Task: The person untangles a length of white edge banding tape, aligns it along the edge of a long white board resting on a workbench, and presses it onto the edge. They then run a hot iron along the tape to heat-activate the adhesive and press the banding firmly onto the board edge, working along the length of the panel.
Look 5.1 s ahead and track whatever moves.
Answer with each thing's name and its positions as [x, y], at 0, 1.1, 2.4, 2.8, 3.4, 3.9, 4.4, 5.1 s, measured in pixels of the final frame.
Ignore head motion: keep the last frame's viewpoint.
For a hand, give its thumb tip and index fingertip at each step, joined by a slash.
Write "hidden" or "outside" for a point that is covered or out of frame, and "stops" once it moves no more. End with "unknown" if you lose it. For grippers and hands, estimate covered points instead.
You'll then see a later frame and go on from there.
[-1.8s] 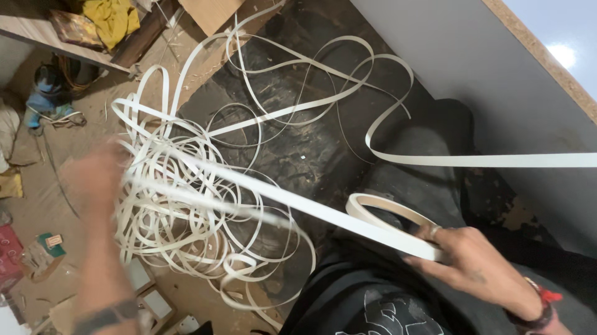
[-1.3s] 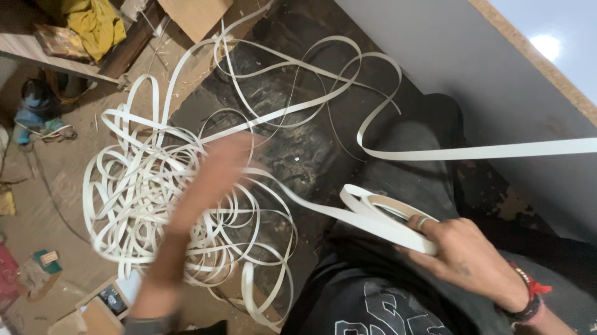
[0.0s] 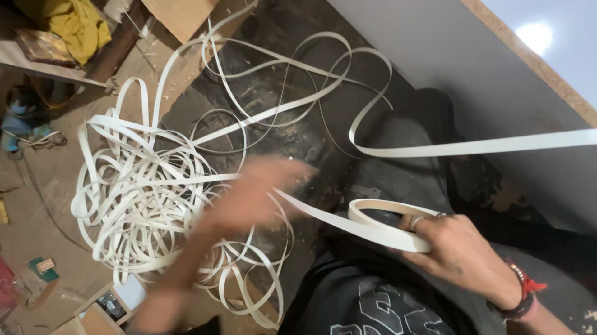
white edge banding tape: [163, 195] [160, 197] [159, 194] [165, 193] [177, 193] [148, 202] [164, 199] [195, 196]
cardboard tape roll core: [394, 223] [369, 216] [395, 222] [375, 217] [393, 222] [399, 224] [390, 215] [394, 216]
left hand: [295, 213]/[298, 174] [261, 163]/[257, 137] [302, 203]/[309, 194] [326, 213]/[340, 200] [120, 151]/[124, 146] [189, 163]/[201, 135] [341, 219]/[348, 194] [208, 164]/[216, 155]
right hand: [399, 255]/[399, 231] [395, 255]/[397, 235] [400, 258]/[395, 234] [393, 259]/[390, 233] [413, 259]/[413, 233] [419, 254]/[413, 224] [411, 249]/[410, 222] [397, 257]/[402, 217]

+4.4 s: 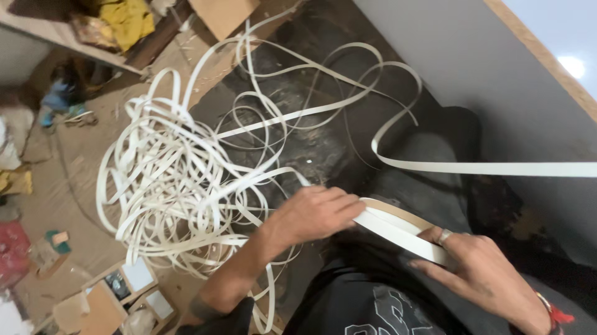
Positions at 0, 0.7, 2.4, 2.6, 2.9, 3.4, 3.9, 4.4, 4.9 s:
white edge banding tape: [182, 186] [212, 187] [189, 184] [182, 183] [185, 177] [183, 183] [179, 185] [179, 186] [209, 189]
cardboard tape roll core: [401, 230] [406, 231] [386, 229] [381, 226] [391, 237] [408, 228] [434, 253] [423, 238] [407, 226]
left hand: [352, 227]/[362, 204] [227, 158]/[237, 150] [117, 134]/[114, 117] [311, 209]/[320, 176] [350, 246]/[368, 215] [327, 233]/[315, 210] [16, 175]/[4, 171] [391, 245]/[403, 210] [219, 137]/[221, 136]
right hand: [420, 267]/[421, 240] [405, 273]/[414, 234] [416, 270]/[413, 246] [406, 269]/[405, 247] [410, 273]/[407, 245] [420, 254]/[419, 229] [439, 274]/[435, 243] [429, 257]/[429, 227] [420, 266]/[421, 226]

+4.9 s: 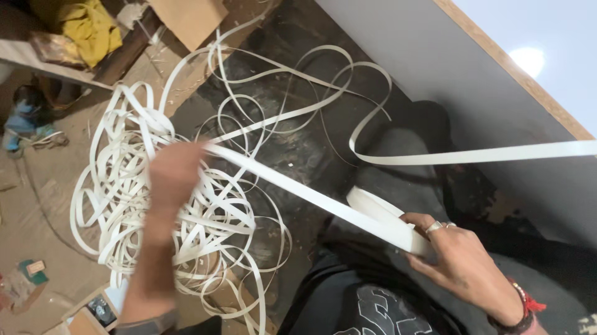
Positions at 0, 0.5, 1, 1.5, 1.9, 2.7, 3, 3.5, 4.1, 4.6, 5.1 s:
white edge banding tape: [191, 200] [174, 194] [166, 188] [174, 193] [167, 194] [183, 169] [277, 139] [330, 154] [335, 142] [342, 153] [392, 124]
cardboard tape roll core: [392, 220] [371, 222] [399, 219] [409, 217] [408, 230] [461, 230] [468, 256] [461, 264] [436, 275] [430, 250] [412, 219]
left hand: [198, 147]/[200, 147] [101, 151]/[112, 127] [336, 210]/[342, 203] [113, 182]/[107, 181] [133, 203]/[139, 191] [266, 170]/[270, 163] [348, 204]/[365, 178] [448, 239]/[468, 229] [445, 222]/[445, 227] [441, 197]/[442, 204] [395, 168]/[393, 180]
right hand: [407, 257]/[404, 218] [411, 260]/[404, 231] [406, 254]/[408, 230] [429, 259]/[425, 232] [416, 255]/[416, 232] [461, 244]/[463, 223] [453, 253]/[463, 235] [473, 252]/[488, 240] [486, 264]/[490, 248] [476, 255]/[480, 242] [446, 238]/[436, 224]

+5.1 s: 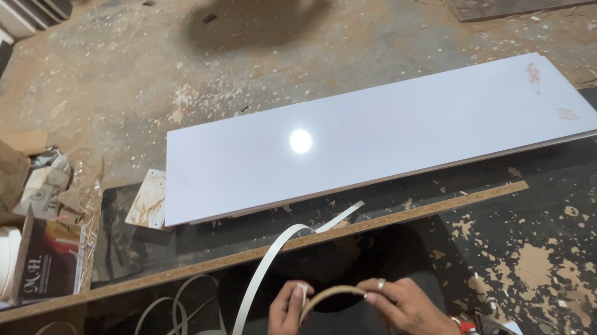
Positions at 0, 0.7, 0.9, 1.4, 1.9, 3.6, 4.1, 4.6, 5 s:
white edge banding tape: [261, 270] [266, 257] [265, 254] [273, 254] [285, 258] outside outside outside [318, 214]
long white laminated chipboard panel: [280, 248] [280, 248] [280, 248] [294, 249] [293, 250] hidden hidden hidden [272, 240]
left hand: [300, 288]/[311, 294] [301, 298]/[310, 305] [301, 298]/[309, 304] [316, 298]/[320, 302] [331, 311]/[333, 313] outside outside [288, 322]/[279, 309] [322, 230]/[307, 217]
right hand: [367, 293]/[355, 290] outside/[414, 334] [417, 321]/[418, 303] [371, 205]/[369, 180] [340, 257]/[337, 243] unknown

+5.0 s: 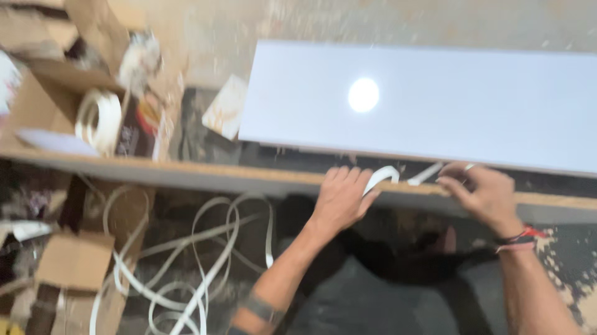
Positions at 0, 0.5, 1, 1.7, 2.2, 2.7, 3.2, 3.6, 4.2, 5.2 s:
white edge banding tape: [381, 175] [355, 179] [378, 187] [402, 185] [451, 191] [433, 200] [433, 203] [408, 199] [401, 205] [527, 186]
long white laminated chipboard panel: [326, 184] [344, 197] [331, 200] [334, 199] [368, 198] [355, 203] [334, 204] [320, 198] [318, 200] [359, 191]
left hand: [382, 192]/[371, 175] [342, 190]/[339, 178] [369, 197]/[371, 180] [383, 192]/[381, 183] [347, 188]/[350, 180] [331, 195]/[337, 187] [331, 198]/[336, 188] [296, 194]/[300, 186] [299, 198]/[307, 166] [473, 189]/[476, 182]
right hand: [442, 180]/[445, 172] [395, 191]/[400, 177] [400, 202]/[400, 166] [449, 192]/[442, 180] outside [583, 220]/[580, 206] [557, 225]/[569, 211] [526, 226]/[535, 208] [528, 223]/[525, 206] outside

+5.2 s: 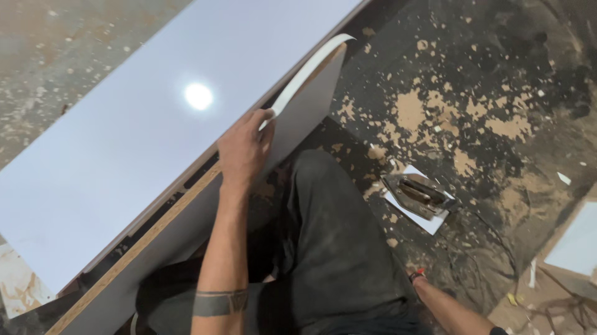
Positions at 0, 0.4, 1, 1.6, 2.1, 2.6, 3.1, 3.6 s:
white edge banding tape: [294, 86] [306, 93] [317, 79] [257, 93] [255, 93] [256, 93] [258, 92] [260, 97]
long white laminated chipboard panel: [205, 209] [232, 191] [230, 199] [234, 148] [236, 147] [241, 149] [244, 151] [247, 153]
old metal clothes iron: [418, 195] [418, 195] [418, 195] [418, 195] [412, 192] [480, 133] [487, 101] [487, 101]
small white square board: [418, 201] [418, 201] [418, 201] [418, 201] [418, 201] [418, 201] [419, 202] [405, 151]
left hand: [271, 121]/[269, 115] [281, 137]/[278, 130] [294, 127]/[295, 114] [224, 144]/[219, 137] [222, 143]/[218, 139] [220, 148]/[217, 143] [218, 151]/[215, 144] [227, 147]/[225, 142]
right hand: [370, 276]/[371, 274] [345, 248]/[345, 247] [349, 200]/[346, 201] [398, 213]/[395, 205] [404, 210]/[408, 203] [460, 154]/[463, 141] [387, 232]/[397, 183] [375, 175]/[380, 134]

